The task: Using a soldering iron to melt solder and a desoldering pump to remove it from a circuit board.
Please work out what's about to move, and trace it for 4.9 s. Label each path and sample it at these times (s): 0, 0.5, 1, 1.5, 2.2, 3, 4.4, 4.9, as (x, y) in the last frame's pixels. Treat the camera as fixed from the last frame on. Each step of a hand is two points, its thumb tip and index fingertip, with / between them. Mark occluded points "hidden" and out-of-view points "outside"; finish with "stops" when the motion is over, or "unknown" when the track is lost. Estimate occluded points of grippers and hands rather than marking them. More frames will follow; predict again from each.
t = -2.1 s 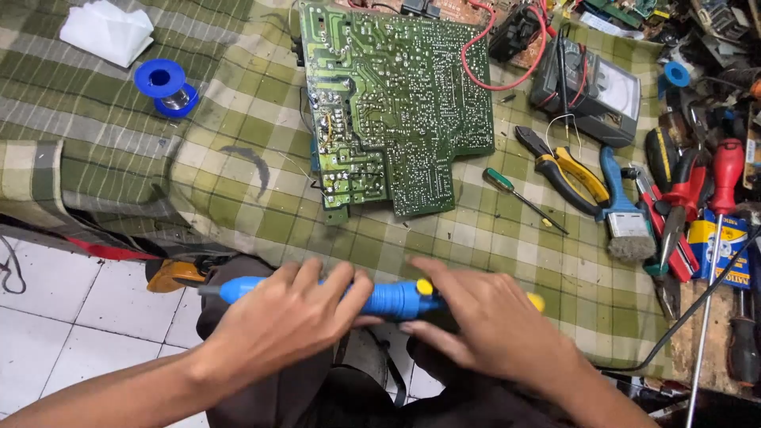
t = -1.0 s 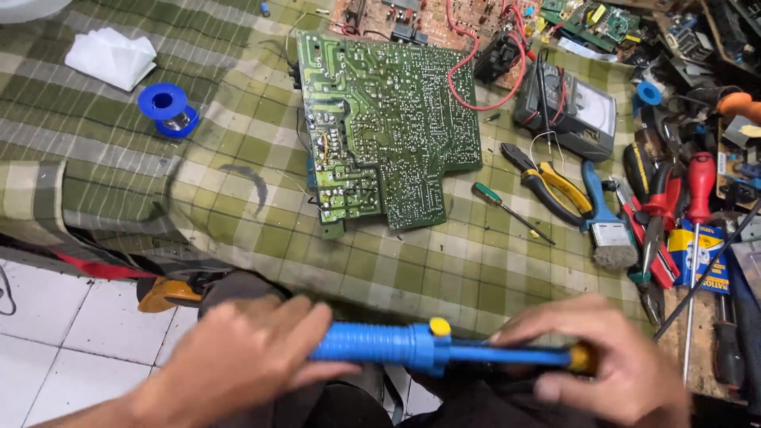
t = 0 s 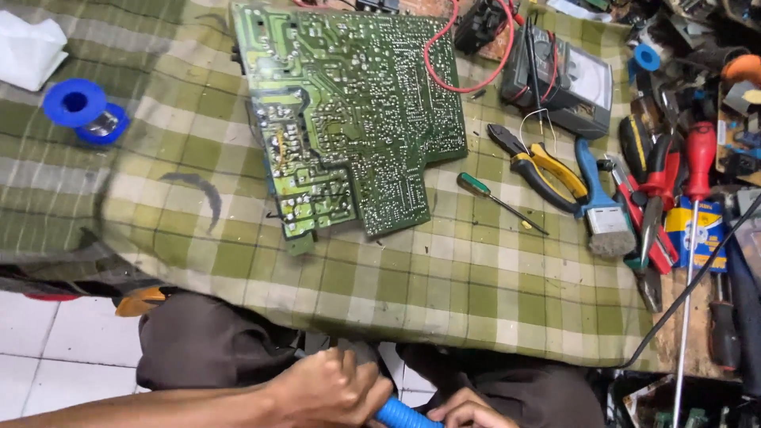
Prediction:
blue desoldering pump barrel with nozzle: (390, 411) (360, 402) (364, 398) (383, 396) (331, 389) (325, 363) (318, 343) (304, 359)
blue pump plunger with yellow cap: (440, 417) (421, 420) (431, 417) outside outside outside outside outside
left hand: (388, 401)/(363, 386) (368, 417)/(334, 380) (366, 387)/(341, 377) (387, 378)/(381, 381) (320, 337)/(313, 392) (333, 314)/(320, 345) (318, 300)/(304, 344) (317, 328)/(281, 372)
right hand: (450, 425)/outside outside/(411, 417) (423, 420)/(423, 416) outside/(425, 390) outside/(355, 427) outside/(338, 427) outside outside

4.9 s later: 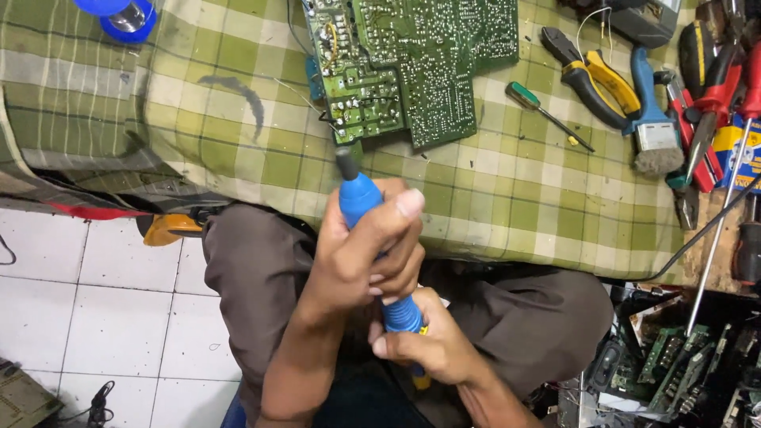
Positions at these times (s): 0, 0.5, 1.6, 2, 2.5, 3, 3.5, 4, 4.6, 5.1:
blue desoldering pump barrel with nozzle: (380, 247) (369, 248) (300, 194) (406, 225) (391, 246) (374, 234) (366, 210) (363, 198) (369, 197) (452, 150)
blue pump plunger with yellow cap: (415, 359) (406, 364) (506, 334) (632, 327) (628, 354) (606, 338) (580, 270) (552, 237) (553, 230) (604, 243)
left hand: (419, 201)/(380, 245) (409, 198)/(373, 246) (350, 149)/(330, 178) (478, 270)/(468, 229) (457, 292)/(413, 266) (434, 277)/(406, 254) (400, 202)/(401, 220) (451, 243)/(402, 209) (461, 243)/(411, 204) (506, 174)/(464, 165)
right hand: (375, 346)/(378, 344) (371, 358)/(381, 349) (468, 348)/(477, 316) (610, 336)/(633, 296) (580, 347)/(581, 316) (559, 327)/(557, 303) (513, 261)/(515, 244) (498, 238)/(495, 223) (500, 233)/(499, 216) (584, 230)/(592, 219)

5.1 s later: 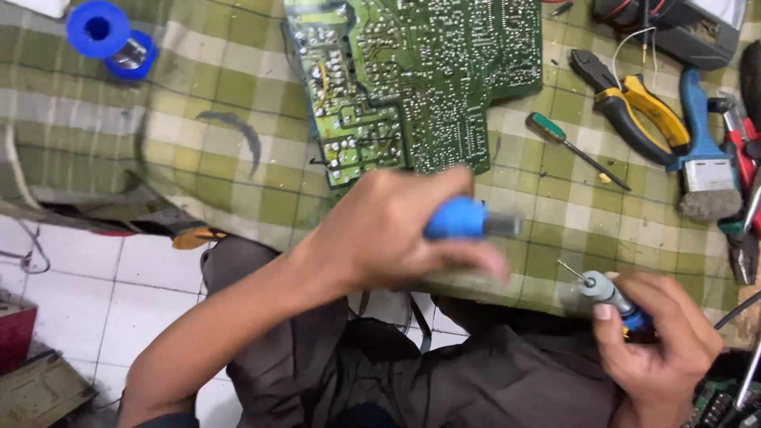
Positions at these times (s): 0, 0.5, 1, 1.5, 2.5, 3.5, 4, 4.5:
blue desoldering pump barrel with nozzle: (434, 219) (424, 188) (189, 286) (221, 316) (255, 303) (320, 313) (316, 366) (318, 361)
blue pump plunger with yellow cap: (628, 314) (644, 333) (582, 350) (508, 377) (402, 370) (504, 345) (486, 377) (469, 369)
right hand: (604, 296)/(616, 281) (619, 317)/(633, 303) (536, 353)/(552, 316) (467, 376)/(490, 338) (411, 338)/(415, 306) (430, 355)/(451, 307) (412, 389)/(421, 341) (401, 385)/(409, 341)

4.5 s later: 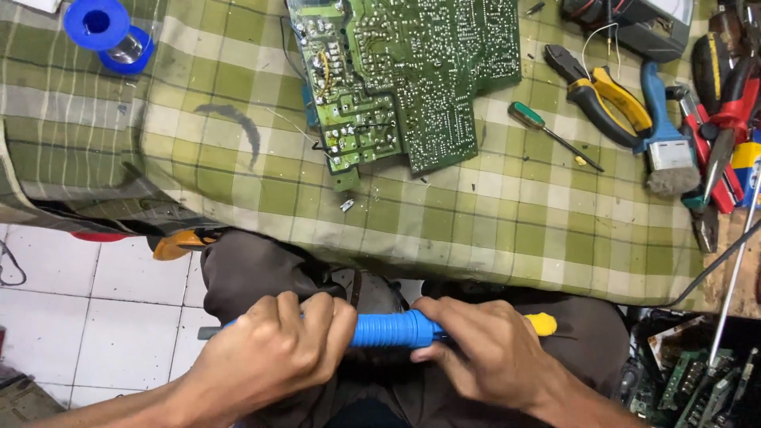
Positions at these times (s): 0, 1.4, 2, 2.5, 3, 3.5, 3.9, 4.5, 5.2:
blue desoldering pump barrel with nozzle: (333, 331) (345, 397) (148, 296) (156, 295) (136, 308) (132, 321) (159, 315) (162, 271) (539, 121)
blue pump plunger with yellow cap: (476, 327) (435, 416) (149, 92) (146, 131) (97, 137) (70, 146) (123, 136) (53, 20) hidden
small silver solder scrap: (347, 204) (347, 204) (349, 212) (350, 218) (411, 258) (405, 274) hidden hidden hidden
left hand: (324, 305)/(313, 328) (347, 370)/(344, 386) (174, 306)/(180, 309) (173, 307)/(182, 338) (151, 321)/(173, 346) (147, 338)/(178, 349) (177, 335)/(197, 352) (184, 295)/(202, 234) unknown
right hand: (412, 348)/(417, 307) (436, 417)/(431, 403) (356, 264)/(332, 206) (349, 229)/(352, 217) (425, 254)/(411, 255) (417, 302)/(415, 294) (366, 326)/(355, 220) (385, 385)/(331, 306) (680, 152)/(674, 97)

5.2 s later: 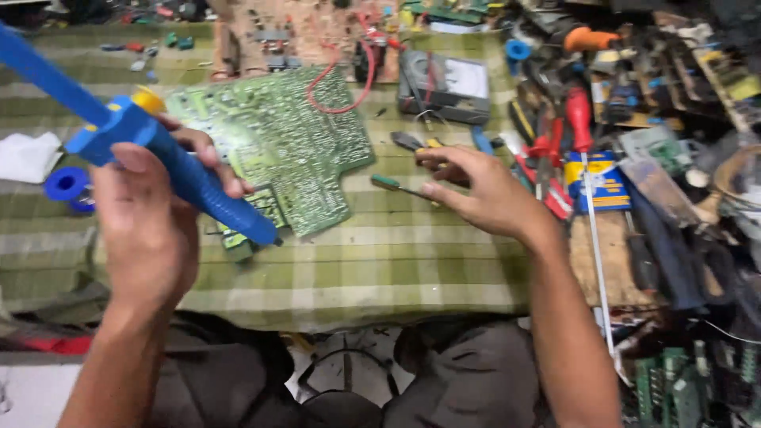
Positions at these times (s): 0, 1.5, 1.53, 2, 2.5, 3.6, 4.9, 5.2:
blue desoldering pump barrel with nozzle: (208, 193) (157, 157) (155, 158) (150, 176) (138, 158) (89, 156) (75, 154) (101, 159)
blue pump plunger with yellow cap: (59, 89) (77, 81) (82, 83) (82, 90) outside outside outside outside
orange-handled soldering iron: (578, 39) (578, 39) (578, 39) (593, 38) (519, 90) (332, 172) (333, 159) (356, 163)
left hand: (130, 151)/(178, 130) (102, 153)/(175, 119) (101, 151)/(172, 121) (107, 172)/(177, 141) (65, 173)/(148, 137) (6, 169)/(88, 135) outside/(71, 133) (15, 176)/(97, 137)
right hand: (424, 187)/(417, 156) (575, 62)/(594, 58) (580, 60)/(595, 57) (590, 55)/(585, 44) (538, 120)/(537, 103) (344, 171)/(355, 172) (347, 164)/(357, 161) (372, 163)/(380, 163)

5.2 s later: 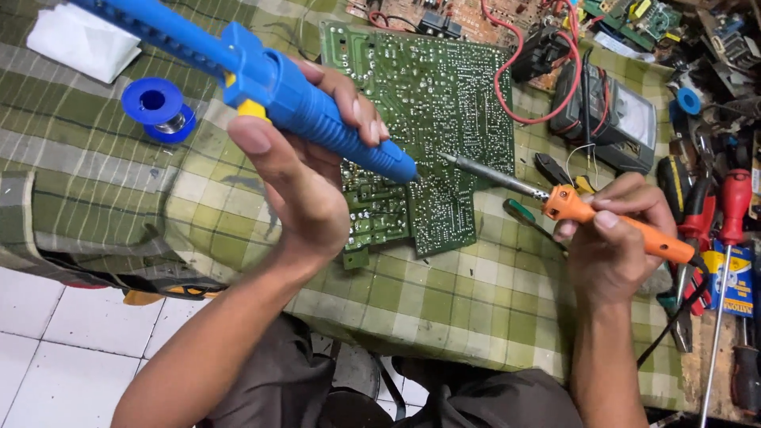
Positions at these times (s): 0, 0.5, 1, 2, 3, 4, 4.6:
blue desoldering pump barrel with nozzle: (345, 133) (400, 156) (450, 195) (315, 39) (281, 60) (287, 71) (294, 75)
blue pump plunger with yellow cap: (167, 31) (305, 48) (348, 93) outside outside outside outside
orange-handled soldering iron: (565, 203) (564, 276) (574, 288) (528, 171) (484, 178) (438, 223) (436, 224)
left hand: (243, 137)/(326, 86) (365, 158)/(386, 107) (427, 214)/(431, 147) outside outside (229, 23)/outside (233, 27)/outside
right hand: (600, 215)/(604, 216) (582, 300)/(599, 297) (603, 318)/(605, 314) (551, 185)/(570, 183) (504, 201)/(519, 197) (442, 252)/(450, 249) (437, 256)/(443, 250)

